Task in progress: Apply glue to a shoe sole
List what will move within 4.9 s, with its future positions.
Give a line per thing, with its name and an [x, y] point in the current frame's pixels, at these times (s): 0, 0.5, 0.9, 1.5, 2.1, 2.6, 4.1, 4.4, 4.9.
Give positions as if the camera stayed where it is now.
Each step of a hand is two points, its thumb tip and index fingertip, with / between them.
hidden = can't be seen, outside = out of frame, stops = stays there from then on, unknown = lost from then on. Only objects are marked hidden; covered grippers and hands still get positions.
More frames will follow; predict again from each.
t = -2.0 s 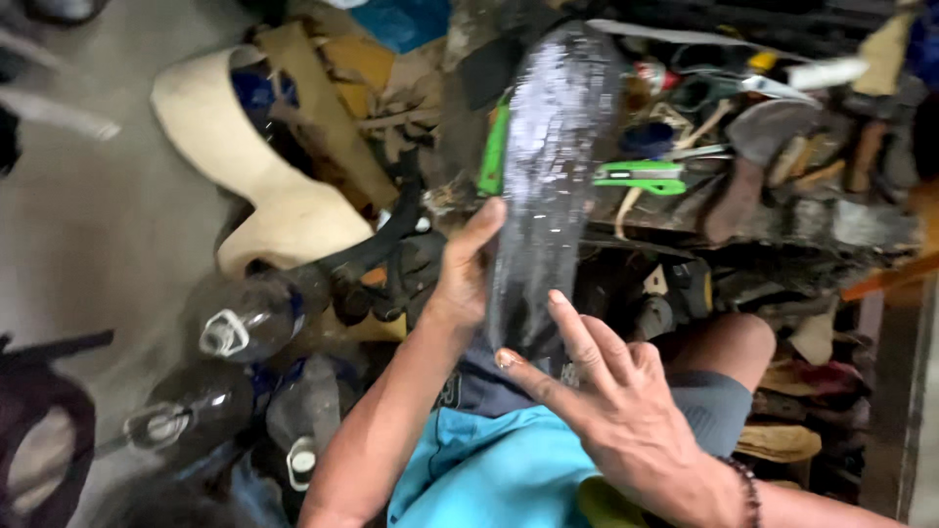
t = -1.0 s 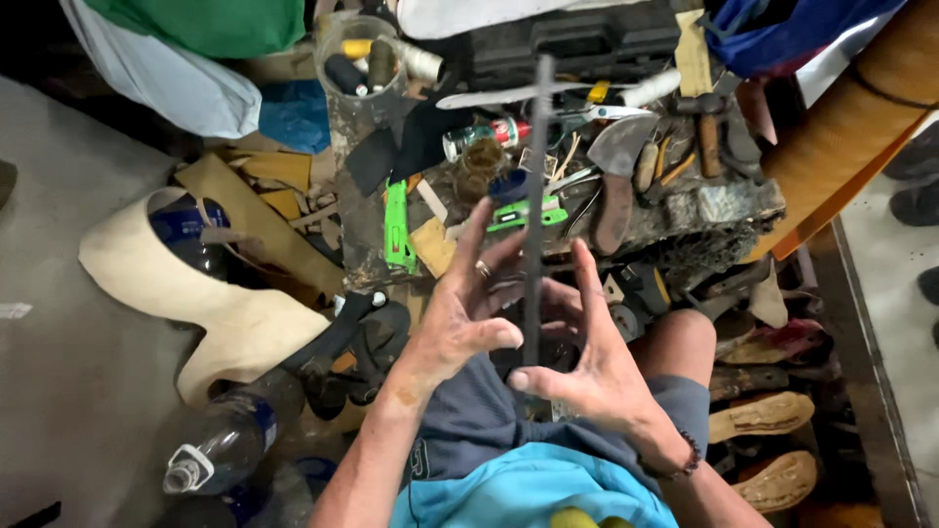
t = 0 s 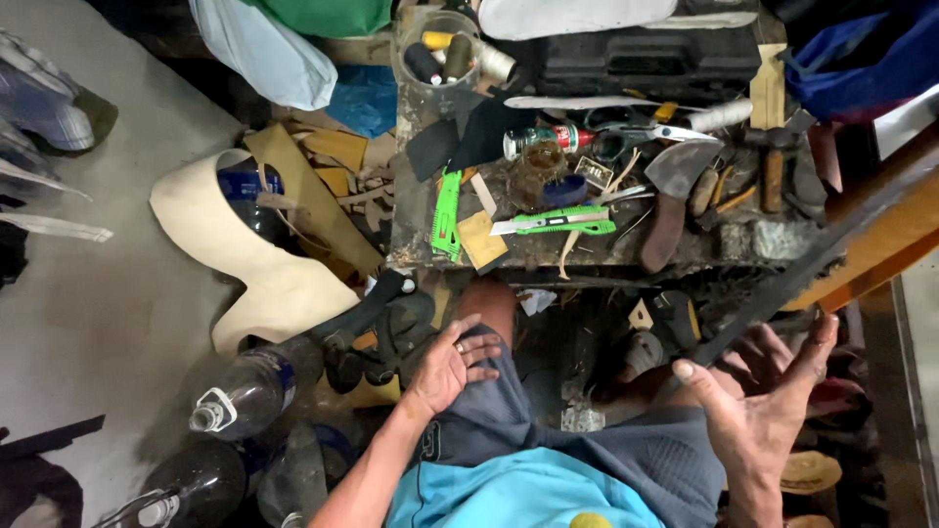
black rubber shoe sole: [822, 249] [779, 256] [606, 30] outside outside outside outside stops
left hand: [455, 328]/[479, 320] [459, 336]/[473, 322] [461, 303]/[464, 268] [399, 254]/[403, 231] outside outside [372, 327]/[374, 320] [374, 337]/[376, 331] [380, 341]/[383, 333]
right hand: [688, 367]/[830, 320] [648, 332]/[810, 295] [503, 148]/[655, 60] outside outside outside outside outside outside

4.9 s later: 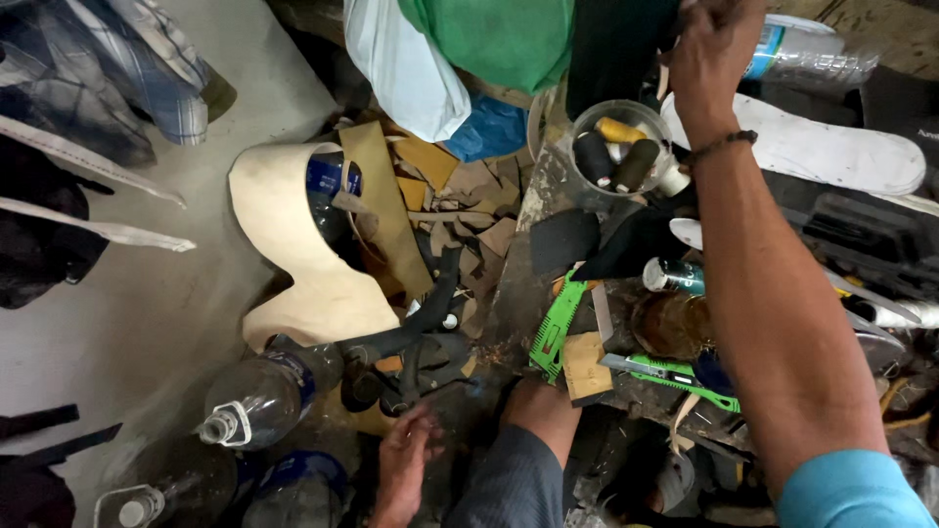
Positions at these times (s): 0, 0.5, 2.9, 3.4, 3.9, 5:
right hand: [693, 6]/[698, 13] [729, 53]/outside unknown

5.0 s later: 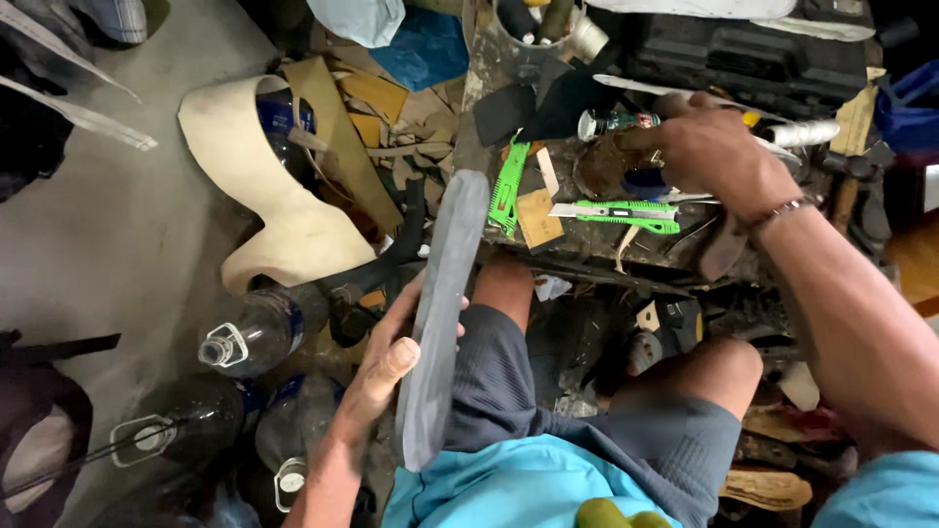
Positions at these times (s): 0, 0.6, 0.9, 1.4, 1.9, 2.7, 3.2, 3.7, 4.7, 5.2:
dark grey rubber shoe sole: [442, 320] [440, 315] [452, 318] [479, 311] [492, 329] [501, 324] [504, 311] [485, 290] [495, 272] [498, 244]
left hand: [407, 344]/[441, 269] [390, 293]/[469, 286] [404, 295]/[485, 293] [421, 270]/[519, 270] [436, 272]/[541, 287] [457, 257]/[547, 276] [455, 242]/[547, 274] [429, 231]/[526, 237] [448, 226]/[527, 231] [446, 192]/[533, 211]
right hand: [689, 156]/[614, 144] [680, 144]/[639, 120] [791, 84]/[765, 61] [687, 283]/[694, 203] [593, 294]/[566, 226] [609, 269]/[552, 219] [596, 390]/[542, 340] [676, 158]/[614, 140] [670, 176]/[628, 148] [575, 342]/[528, 281]

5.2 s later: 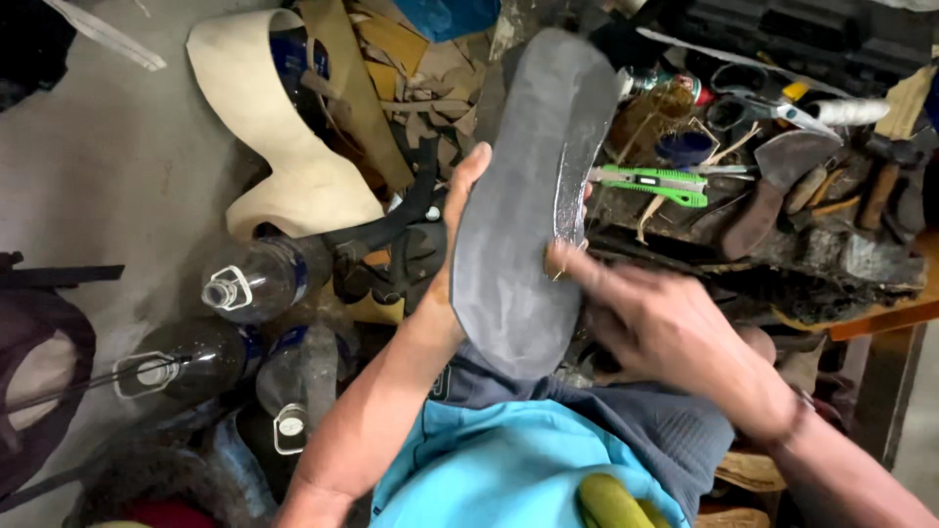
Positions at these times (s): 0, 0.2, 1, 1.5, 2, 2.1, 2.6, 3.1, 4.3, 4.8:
dark grey rubber shoe sole: [533, 205] [528, 213] [565, 202] [578, 192] [588, 181] [586, 181] [591, 163] [542, 273] [509, 241] [515, 249]
left hand: [483, 143]/[573, 172] [482, 152]/[571, 175] [538, 141]/[598, 160] [553, 136]/[598, 157] [554, 133]/[608, 159] [550, 134]/[595, 150] [581, 181]/[567, 114] [476, 212]/[567, 222] [464, 229]/[536, 251] [470, 227]/[553, 249]
right hand: [601, 315]/[560, 248] [603, 313]/[563, 254] [614, 349]/[578, 313] [627, 275]/[591, 223] [561, 387]/[562, 329] [566, 404]/[559, 342] [592, 337]/[687, 221] [665, 296]/[697, 196] [707, 128]/[659, 108] [766, 117]/[702, 104]

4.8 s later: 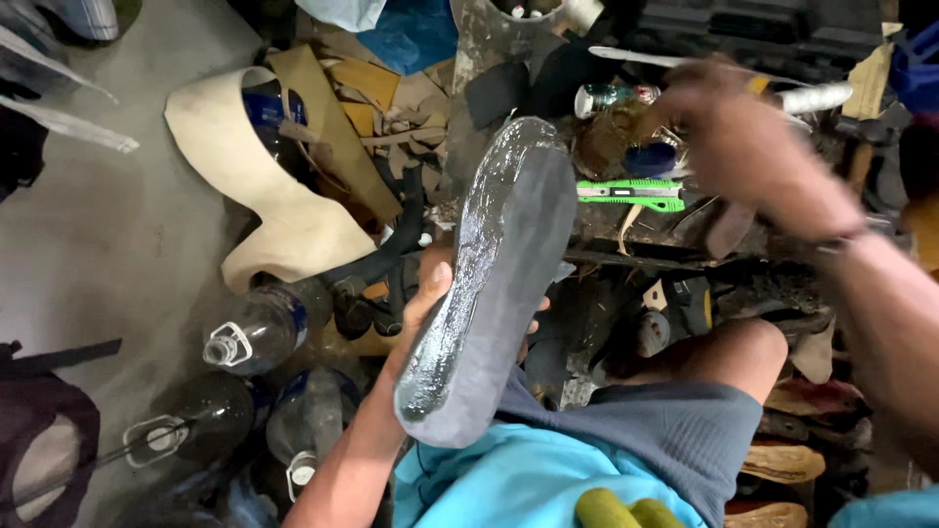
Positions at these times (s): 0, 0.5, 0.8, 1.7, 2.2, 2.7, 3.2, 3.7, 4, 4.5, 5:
dark grey rubber shoe sole: [490, 282] [507, 262] [530, 280] [525, 293] [532, 292] [494, 275] [491, 271] [506, 268] [507, 264] [527, 257] [522, 262]
left hand: [442, 267]/[530, 276] [448, 252]/[550, 258] [470, 253]/[577, 273] [479, 258]/[581, 300] [481, 263]/[581, 300] [443, 262]/[531, 274] [447, 259]/[530, 254] [457, 256]/[540, 247] [454, 236]/[544, 236] [479, 242]/[571, 266] [476, 244]/[567, 267]
right hand: [722, 122]/[659, 116] [717, 203]/[696, 152] [665, 251]/[626, 165] [680, 239]/[620, 214] [698, 181]/[624, 141] [688, 130]/[621, 119] [698, 118]/[635, 93] [709, 110]/[649, 104] [867, 102]/[821, 94] [634, 265]/[602, 187] [638, 292]/[600, 228]

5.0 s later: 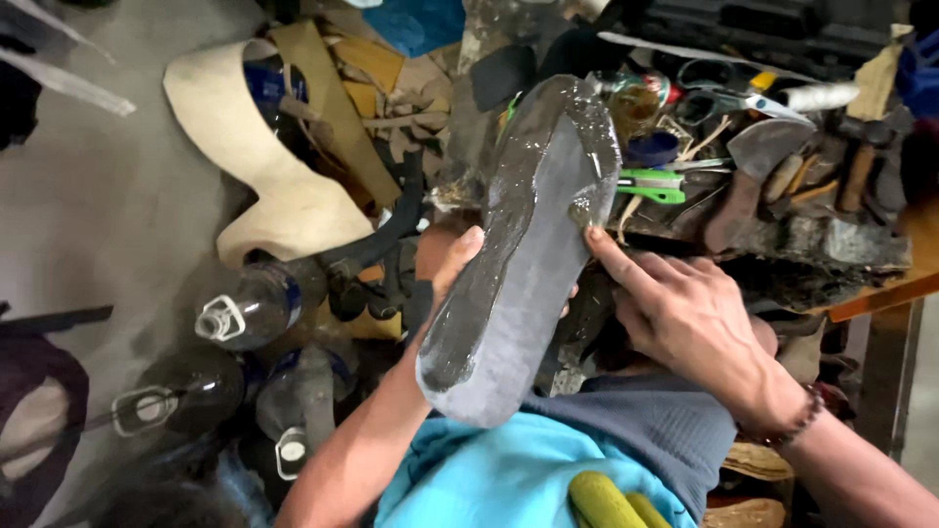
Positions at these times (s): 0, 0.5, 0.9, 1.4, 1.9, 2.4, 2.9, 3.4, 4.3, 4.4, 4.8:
dark grey rubber shoe sole: [521, 252] [524, 268] [538, 256] [546, 255] [531, 244] [483, 219] [488, 219] [502, 222] [520, 211] [518, 209] [534, 213]
left hand: [476, 232]/[566, 259] [485, 238]/[569, 263] [506, 225]/[567, 242] [515, 220]/[575, 221] [496, 206]/[568, 236] [438, 199]/[512, 199] [451, 201]/[513, 188] [461, 204]/[532, 205] [485, 199]/[534, 199] [485, 194]/[530, 201] [494, 196]/[534, 197]
right hand: [635, 287]/[600, 221] [649, 236]/[592, 179] [617, 331]/[563, 279] [643, 254]/[608, 177] [602, 351]/[542, 315] [700, 125]/[619, 100] [688, 104]/[636, 84] [699, 128]/[652, 103] [581, 348]/[551, 294] [574, 371]/[542, 323] [599, 302]/[566, 226]

